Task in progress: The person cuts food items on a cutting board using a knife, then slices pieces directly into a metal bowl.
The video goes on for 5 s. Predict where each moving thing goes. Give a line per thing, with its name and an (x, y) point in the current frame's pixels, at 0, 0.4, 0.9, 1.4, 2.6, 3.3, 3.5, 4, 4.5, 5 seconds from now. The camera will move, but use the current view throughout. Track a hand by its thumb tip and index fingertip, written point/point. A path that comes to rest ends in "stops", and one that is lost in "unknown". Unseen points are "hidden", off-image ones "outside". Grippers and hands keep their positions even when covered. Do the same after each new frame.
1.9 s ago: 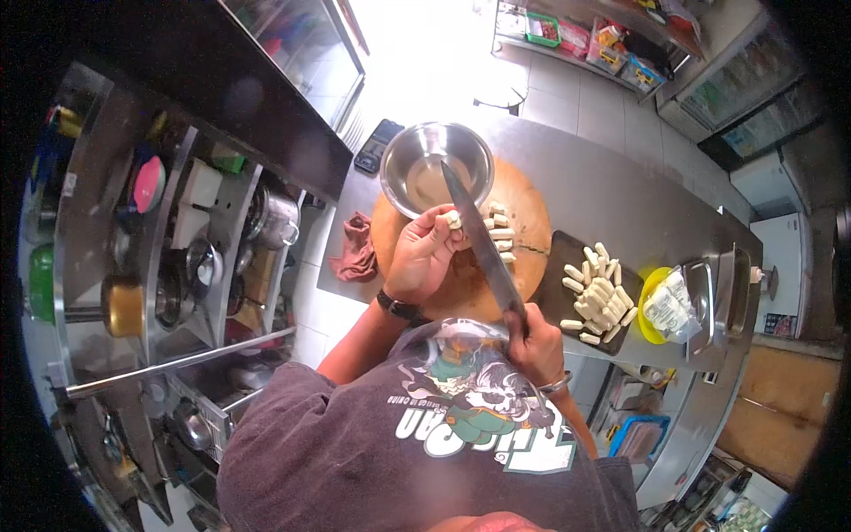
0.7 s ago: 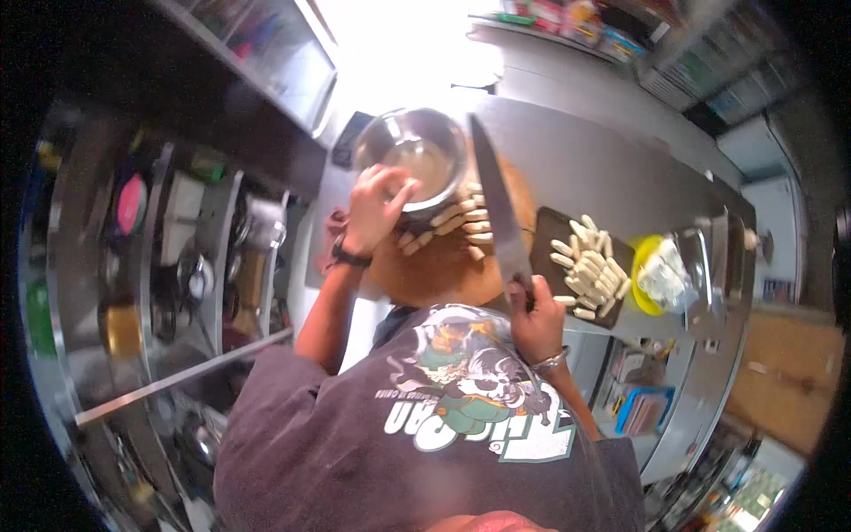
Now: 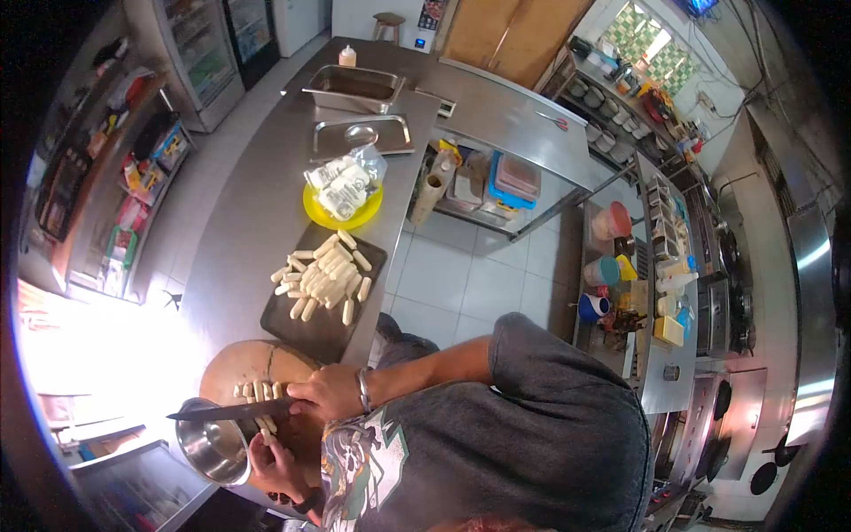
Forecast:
pale sausage piece: (265, 434) (240, 431) (233, 415) (227, 433) (232, 434) (245, 427) (253, 422) (226, 438) (237, 438) (237, 438)
pale sausage piece: (273, 472) (273, 472) (273, 472) (273, 472) (273, 472) (273, 472) (273, 472) (273, 472) (272, 460) (271, 450)
left hand: (268, 441)/(260, 436) (242, 440)/(237, 420) (237, 434)/(233, 417) (218, 448)/(220, 435) (225, 458)/(215, 446) (233, 454)/(226, 445) (239, 450)/(234, 439) (218, 455)/(216, 454) (290, 457)/(287, 458) (279, 451)/(263, 446)
right hand: (296, 411)/(300, 397) (298, 417)/(302, 402) (304, 410)/(308, 399) (298, 421)/(304, 412) (294, 420)/(299, 409) (298, 424)/(302, 415) (296, 426)/(301, 417) (292, 416)/(297, 406) (292, 421)/(299, 410) (293, 423)/(299, 413)

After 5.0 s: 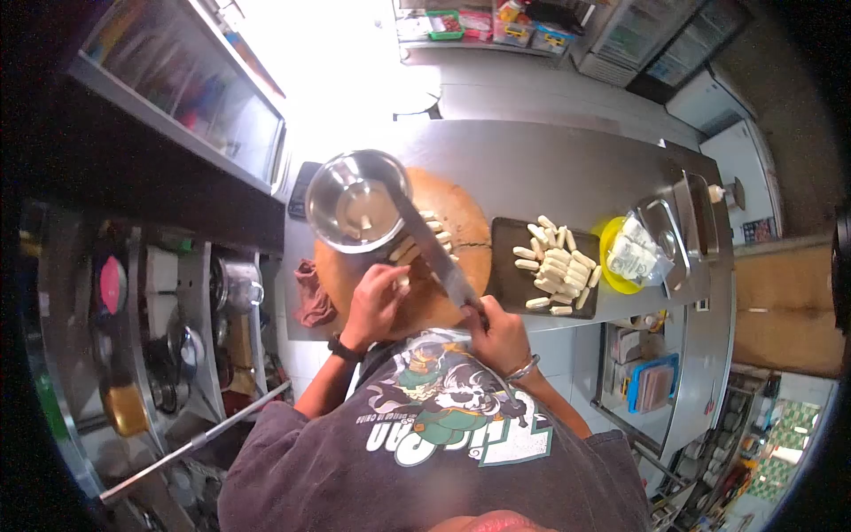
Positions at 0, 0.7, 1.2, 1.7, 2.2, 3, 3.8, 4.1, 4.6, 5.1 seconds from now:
pale sausage piece: (402, 282) (374, 238) (394, 256) (384, 239) (380, 241) (354, 218) (337, 196) stops
pale sausage piece: (362, 280) (362, 280) (362, 280) (362, 280) (362, 280) (362, 280) (377, 257) (373, 241) (389, 250) (412, 269)
left hand: (400, 288)/(398, 270) (366, 240)/(384, 227) (396, 256)/(410, 250) (374, 244)/(381, 226) (372, 244)/(380, 229) (362, 222)/(360, 214) (376, 261)/(385, 247) (363, 241)/(380, 232) (389, 251)/(403, 247) (405, 271)/(417, 260)

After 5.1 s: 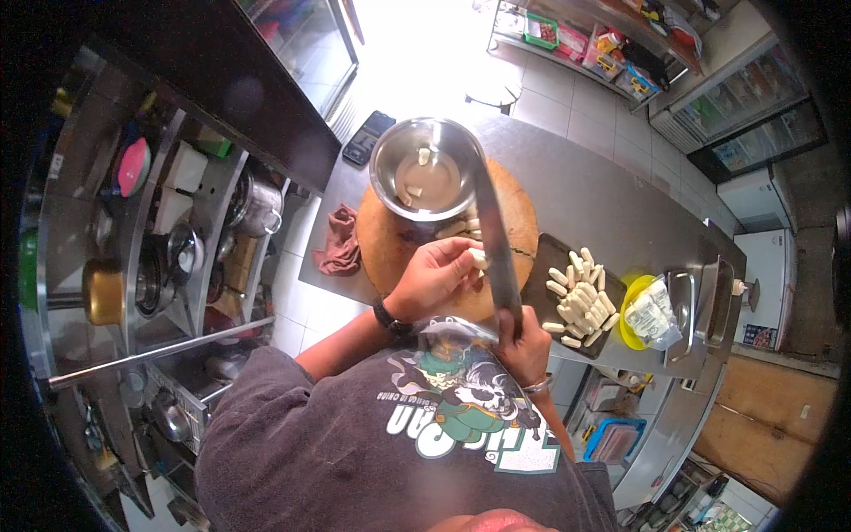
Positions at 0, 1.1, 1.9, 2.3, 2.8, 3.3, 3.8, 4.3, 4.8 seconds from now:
large kitchen knife: (497, 247) (488, 257) (514, 242) (522, 242) (509, 244) (485, 256) stops
pale sausage piece: (477, 257) (462, 234) (434, 181) (407, 171) stops
pale sausage piece: (444, 235) (444, 235) (444, 235) (447, 231) (444, 249) (451, 223) (461, 235) (473, 258) (452, 219)
left hand: (467, 256)/(480, 249) (452, 232)/(463, 222) (440, 186)/(438, 175) (453, 247)/(453, 240) (439, 260)/(443, 246) (439, 225)/(455, 213) (453, 233)/(469, 224) (471, 258)/(485, 248) (440, 220)/(453, 204)

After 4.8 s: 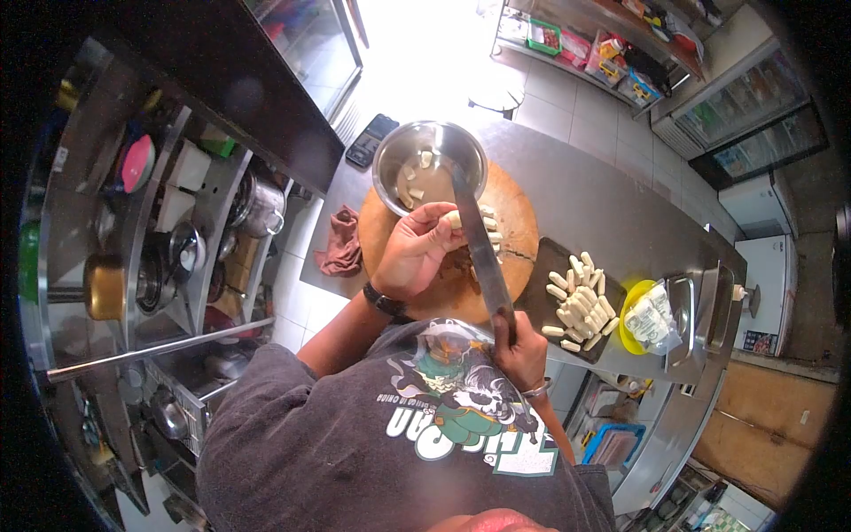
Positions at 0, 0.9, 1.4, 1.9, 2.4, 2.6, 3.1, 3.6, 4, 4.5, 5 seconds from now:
large kitchen knife: (484, 258) (492, 259) (516, 244) (514, 247) (486, 258) (486, 258) (487, 258) (486, 256) (489, 258) (488, 257) (522, 247)
pale sausage piece: (453, 219) (477, 255) (462, 208) (448, 169) stops
pale sausage piece: (449, 246) (449, 246) (449, 246) (448, 243) (453, 225) (456, 226) (476, 261) (453, 220) (463, 235) (478, 261) (404, 167)
left hand: (441, 221)/(454, 206) (480, 257)/(488, 246) (452, 216)/(445, 203) (448, 258)/(451, 229) (437, 225)/(456, 216) (442, 224)/(462, 218) (472, 259)/(486, 254) (439, 221)/(453, 207) (450, 234)/(462, 221) (477, 262)/(487, 252) (469, 240)/(475, 228)
right hand: (497, 320)/(502, 320) (499, 316)/(505, 320) (512, 312)/(517, 315) (510, 314)/(516, 317) (498, 319)/(504, 320) (498, 319)/(503, 320) (499, 319)/(505, 321) (498, 319)/(504, 321) (498, 320)/(505, 320) (497, 319)/(504, 319) (515, 316)/(519, 317)

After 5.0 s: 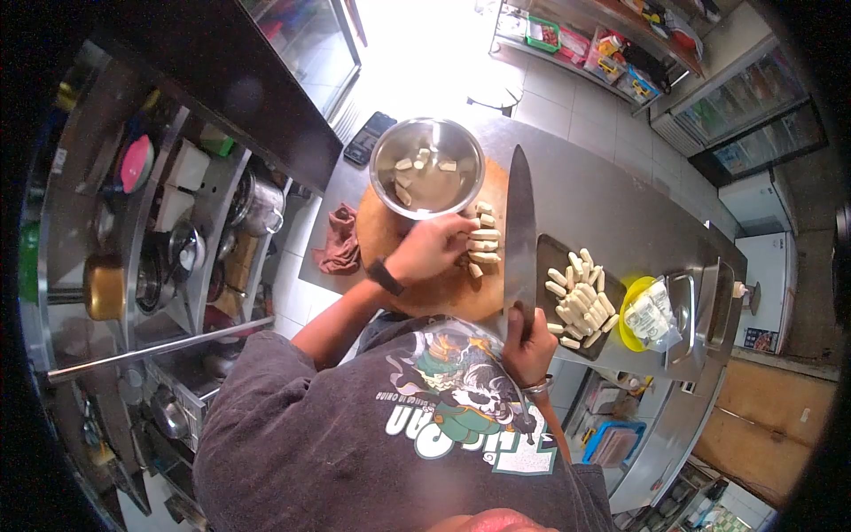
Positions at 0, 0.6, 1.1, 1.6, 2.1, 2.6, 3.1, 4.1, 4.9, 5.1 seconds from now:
large kitchen knife: (520, 243) (508, 247) (482, 254) (484, 255) (493, 248) (482, 255) (515, 244) (493, 249) (490, 252) (503, 247)
pale sausage piece: hidden (453, 255) (446, 218) (461, 235) (449, 215) (457, 226) (444, 195) (420, 171) stops
pale sausage piece: (457, 231) (457, 231) (457, 231) (457, 231) (457, 231) (457, 231) (457, 231) (452, 221) (475, 247) (461, 225)
left hand: (466, 237)/(472, 224) (445, 264)/(450, 253) (432, 223)/(448, 209) (459, 238)/(471, 228) (436, 215)/(447, 201) (446, 226)/(454, 214) (449, 200)/(452, 188) (451, 229)/(464, 212) (470, 251)/(479, 238) (454, 232)/(465, 218)
right hand: (513, 312)/(517, 313) (507, 313)/(513, 315) (496, 315)/(501, 316) (496, 316)/(504, 319) (500, 314)/(506, 316) (496, 315)/(503, 318) (509, 311)/(514, 313) (501, 312)/(507, 315) stops

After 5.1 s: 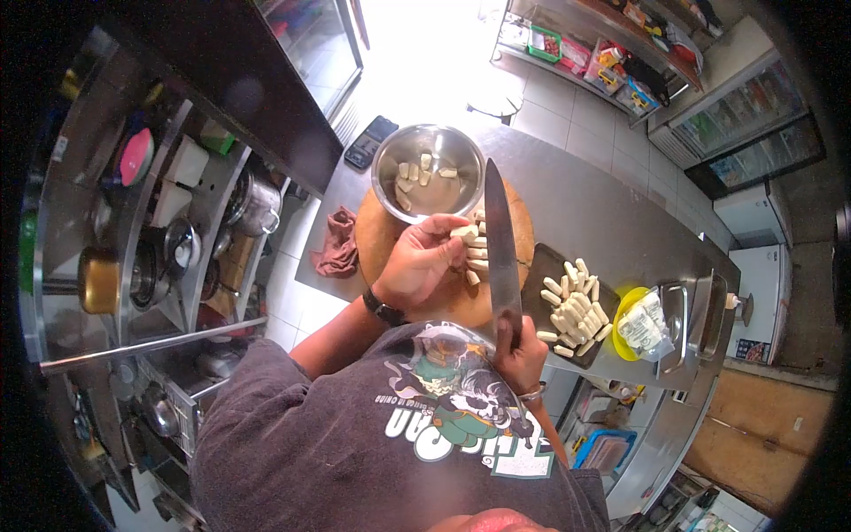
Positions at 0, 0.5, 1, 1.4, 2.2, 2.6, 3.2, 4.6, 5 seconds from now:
large kitchen knife: (503, 255) (484, 260) (486, 262) (513, 252) (520, 254) (515, 252) (490, 259) (487, 262) (520, 253)
pale sausage piece: (464, 233) (452, 219) (470, 252) (445, 208) (447, 203) (447, 203) (447, 203) (447, 203) hidden
pale sausage piece: hidden hidden hidden (470, 231) (470, 232) (461, 259) (463, 232) (475, 254) (440, 190)
left hand: (456, 239)/(467, 226) (445, 221)/(454, 207) (465, 257)/(471, 246) (449, 214)/(450, 202) (463, 253)/(473, 241) (458, 262)/(465, 253) (454, 232)/(473, 222) (466, 254)/(475, 243) (452, 206)/(452, 189)

